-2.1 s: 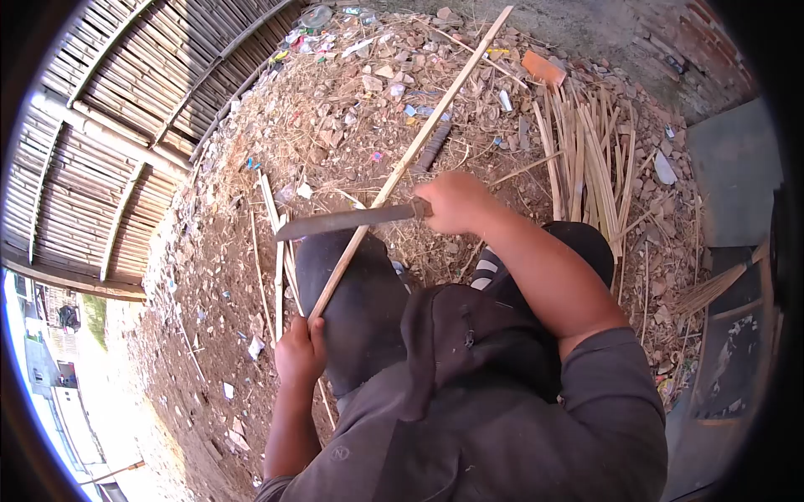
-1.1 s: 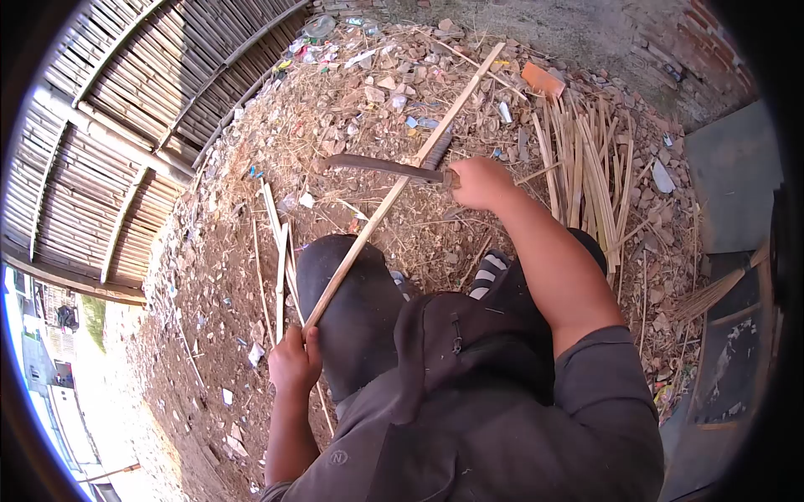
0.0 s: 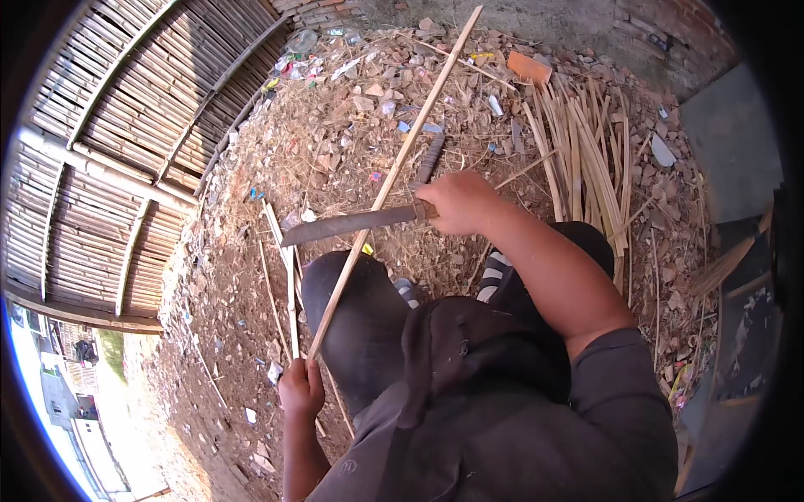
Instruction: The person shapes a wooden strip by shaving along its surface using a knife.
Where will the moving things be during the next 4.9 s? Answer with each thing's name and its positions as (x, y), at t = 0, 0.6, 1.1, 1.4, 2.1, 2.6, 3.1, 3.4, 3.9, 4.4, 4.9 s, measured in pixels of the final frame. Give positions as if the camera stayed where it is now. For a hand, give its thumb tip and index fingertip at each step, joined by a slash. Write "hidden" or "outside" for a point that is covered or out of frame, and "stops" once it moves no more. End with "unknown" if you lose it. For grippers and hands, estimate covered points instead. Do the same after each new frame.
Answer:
long knife with wooden handle: (362, 221) (370, 249) (368, 206) (369, 200) (390, 146) (404, 132) (417, 124) (393, 160) (471, 72) (357, 227) (379, 165)
long bamboo strip: (389, 181) (403, 187) (396, 195) (389, 191) (386, 195) (388, 200) (394, 198) (395, 193) (377, 197) (374, 217) (387, 196)
left hand: (313, 361)/(308, 376) (311, 369)/(305, 382) (307, 374)/(301, 386) (303, 373)/(298, 385) (303, 376)/(297, 388) (298, 380)/(293, 392) (296, 379)/(291, 391) (297, 377)/(292, 388) (307, 383)/(306, 393) (306, 375)/(302, 387) (306, 358)/(303, 372)
right hand: (441, 213)/(434, 205) (445, 214)/(440, 205) (449, 200)/(442, 192) (450, 203)/(444, 193) (459, 179)/(458, 171) (464, 173)/(463, 164) (476, 166)/(474, 157) (469, 175)/(470, 166) (474, 139)/(481, 136) (427, 219)/(427, 202) (436, 201)/(436, 192)

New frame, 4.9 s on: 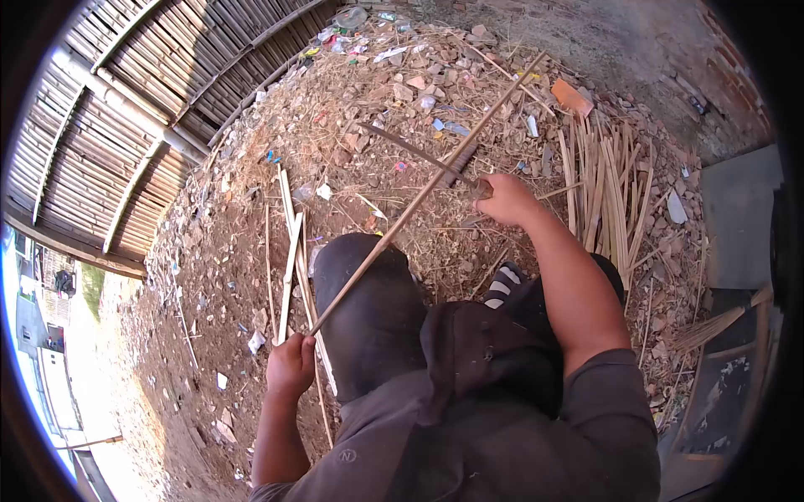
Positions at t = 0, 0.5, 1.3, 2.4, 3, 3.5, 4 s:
long knife with wooden handle: (427, 157) (405, 181) (476, 140) (408, 188) (401, 225) (405, 219) (401, 215)
right hand: (475, 207)/(476, 197) (473, 219)/(470, 209) (489, 194)/(490, 184) (477, 225)/(475, 214) (478, 230)/(479, 215) (483, 230)/(482, 214) (474, 228)/(479, 207)

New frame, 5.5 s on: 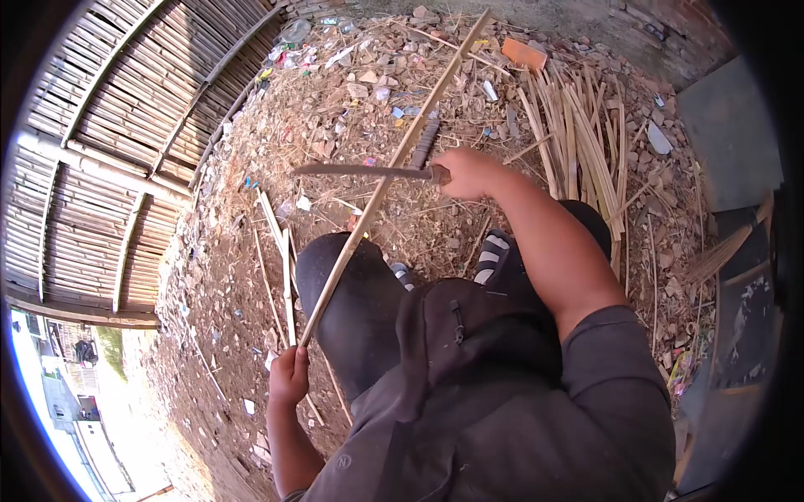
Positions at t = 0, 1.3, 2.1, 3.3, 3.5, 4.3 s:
long knife with wooden handle: (372, 171) (349, 217) (351, 220) (388, 129) (354, 210) (385, 134)
long bamboo strip: (388, 177) (387, 174) (382, 169) (384, 184) (388, 180) (369, 187)
left hand: (302, 348)/(304, 363) (317, 342)/(307, 355) (316, 338)/(305, 350) (307, 356)/(297, 371) (308, 356)/(298, 371) (295, 371)/(289, 382)
right hand: (448, 181)/(443, 171) (428, 202)/(420, 193) (429, 205)/(420, 192) (451, 165)/(449, 156) (436, 190)/(431, 182) (453, 164)/(449, 153)

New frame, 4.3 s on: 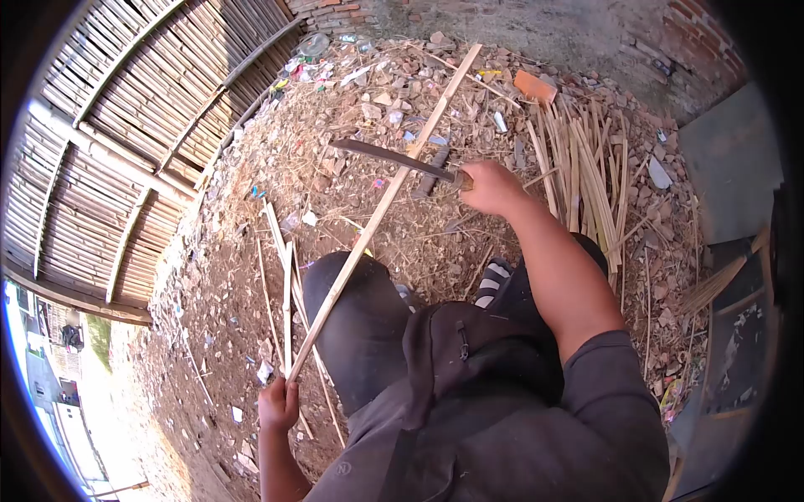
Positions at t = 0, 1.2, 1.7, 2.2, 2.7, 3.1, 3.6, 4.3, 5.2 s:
long knife with wooden handle: (403, 159) (398, 192) (388, 177) (365, 232) (365, 210) (368, 206) (367, 210) (381, 192) (404, 164)
left hand: (295, 382)/(287, 393) (292, 387)/(282, 398) (300, 387)/(289, 396) (334, 368)/(320, 379) (325, 356)/(323, 371) (327, 354)/(321, 368) (326, 350)/(319, 365) (328, 356)/(319, 369) (324, 361)/(316, 373)
right hand: (466, 193)/(462, 182) (468, 194)/(466, 184) (455, 198)/(456, 183) (436, 244)/(436, 225) (430, 236)/(432, 225) (429, 236)/(431, 224) (434, 226)/(434, 217) (446, 222)/(437, 211) (455, 204)/(456, 194)

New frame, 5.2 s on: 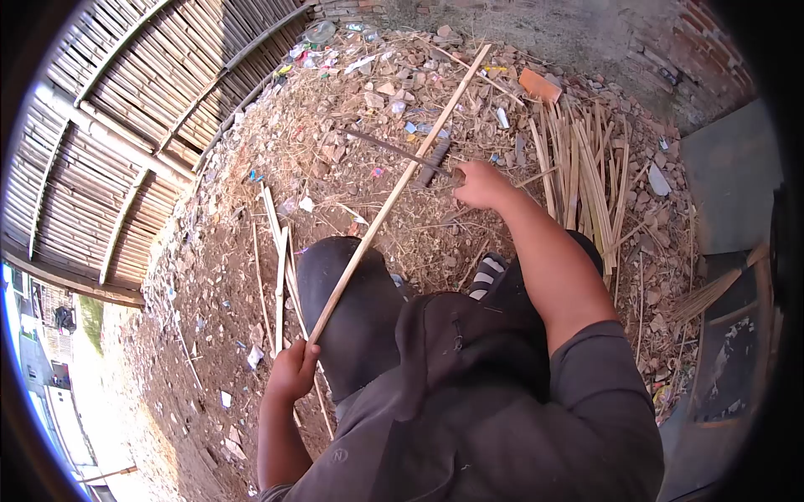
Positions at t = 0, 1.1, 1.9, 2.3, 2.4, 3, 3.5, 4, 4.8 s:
long knife with wooden handle: (406, 153) (378, 198) (401, 108) (418, 90) (408, 97) (368, 144) (374, 201) (371, 178) (361, 194)
long bamboo strip: (396, 192) (406, 185) (388, 180) (400, 185) (399, 190) (391, 205) (366, 217) (357, 225) (360, 220)
left hand: (316, 347)/(307, 359) (313, 361)/(301, 375) (307, 371)/(297, 382) (313, 366)/(294, 362) (320, 359)/(292, 343) (336, 300)/(322, 299) (322, 310)/(312, 321) stops
right hand: (455, 195)/(456, 186) (460, 203)/(459, 189) (436, 177)/(444, 168) (420, 169)/(419, 165) (418, 174)/(415, 170) (430, 192)/(424, 172) (438, 219)/(436, 205) (423, 213)/(431, 203) (428, 216)/(427, 209)

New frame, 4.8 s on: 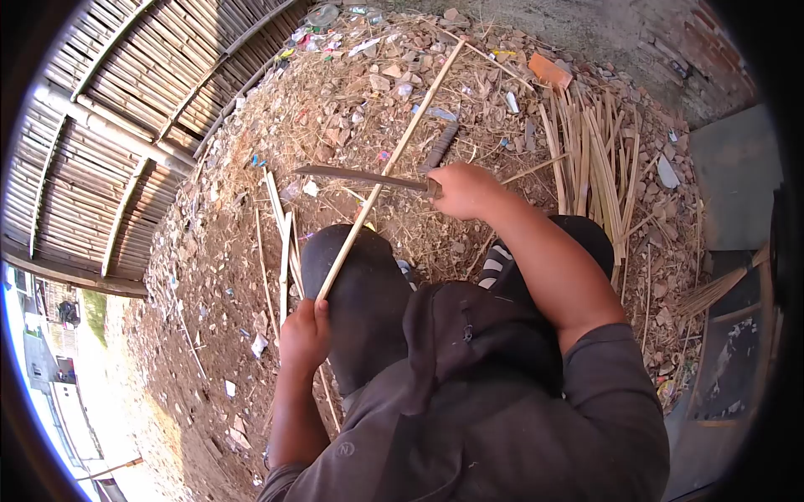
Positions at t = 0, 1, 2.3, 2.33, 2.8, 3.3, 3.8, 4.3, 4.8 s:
long knife with wooden handle: (369, 178) (362, 231) (370, 223) (372, 232) (372, 217) (403, 161) (404, 146) (409, 142) (413, 137)
left hand: (323, 301)/(314, 315) (325, 299)/(316, 313) (321, 307)/(313, 320) (322, 307)/(314, 321) (321, 310)/(314, 325) (320, 316)/(313, 330) stops
right hand: (440, 202)/(439, 194) (442, 212)/(438, 202) (455, 203)/(448, 195) (455, 205)/(448, 197) (457, 200)/(448, 193) (471, 191)/(461, 181) (466, 180)/(460, 169) (475, 175)/(465, 162) (473, 179)/(467, 170)

